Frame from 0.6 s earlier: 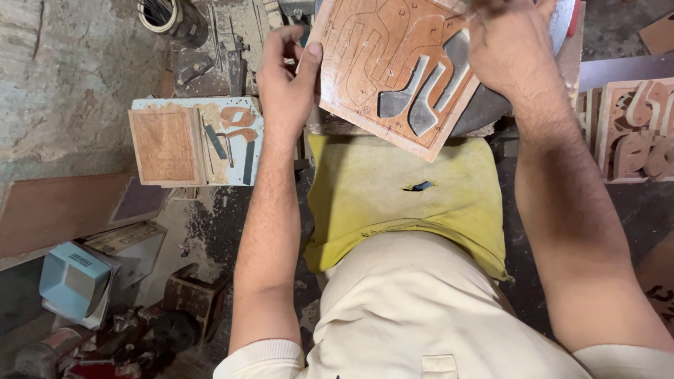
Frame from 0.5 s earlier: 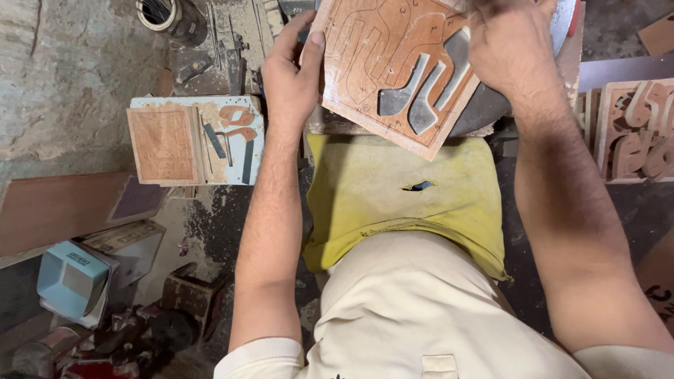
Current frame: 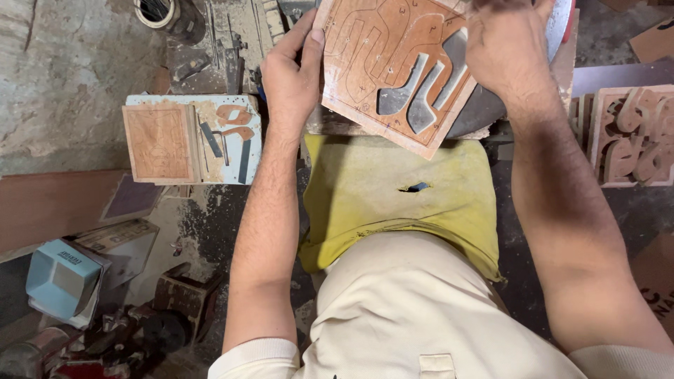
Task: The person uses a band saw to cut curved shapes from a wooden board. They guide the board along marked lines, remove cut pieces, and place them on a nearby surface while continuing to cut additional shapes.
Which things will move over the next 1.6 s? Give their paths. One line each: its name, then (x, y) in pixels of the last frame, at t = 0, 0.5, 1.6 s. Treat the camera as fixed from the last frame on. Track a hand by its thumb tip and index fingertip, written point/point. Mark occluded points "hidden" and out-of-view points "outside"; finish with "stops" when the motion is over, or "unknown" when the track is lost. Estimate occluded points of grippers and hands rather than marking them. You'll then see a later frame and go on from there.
wooden board with marked curves and cutouts: (397, 59) (397, 52) (403, 44)
left hand: (317, 34)/(312, 12) (316, 32)/(310, 11) (421, 15)/(403, 0)
right hand: (484, 25)/(478, 19) (482, 19)/(477, 12) (488, 8)/outside

